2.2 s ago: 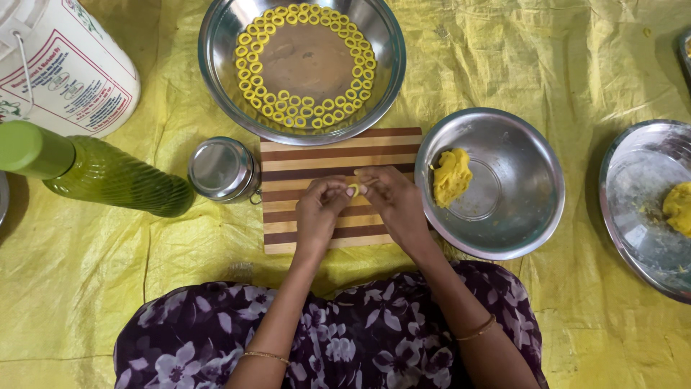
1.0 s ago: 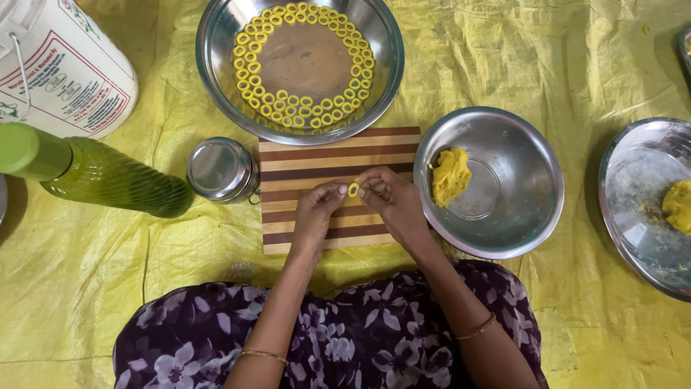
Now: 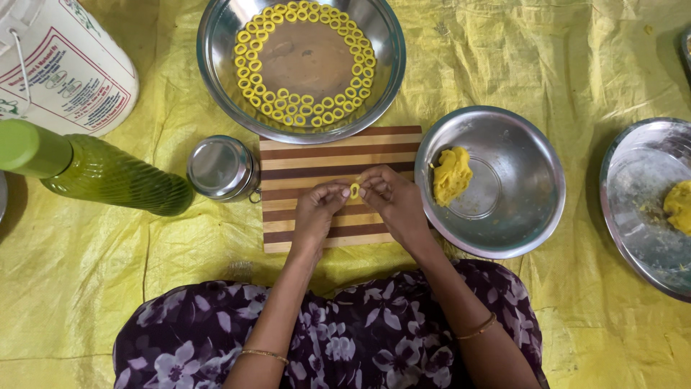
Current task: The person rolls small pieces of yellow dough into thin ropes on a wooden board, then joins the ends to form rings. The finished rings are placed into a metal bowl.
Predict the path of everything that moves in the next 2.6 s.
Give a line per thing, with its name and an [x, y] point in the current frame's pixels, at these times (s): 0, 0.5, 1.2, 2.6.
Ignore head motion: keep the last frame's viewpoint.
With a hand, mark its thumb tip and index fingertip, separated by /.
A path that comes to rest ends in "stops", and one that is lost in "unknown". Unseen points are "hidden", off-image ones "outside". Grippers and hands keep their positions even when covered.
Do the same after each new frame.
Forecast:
left hand: [348, 192]/[351, 187] [350, 195]/[352, 189] [347, 192]/[351, 189] [341, 190]/[345, 174]

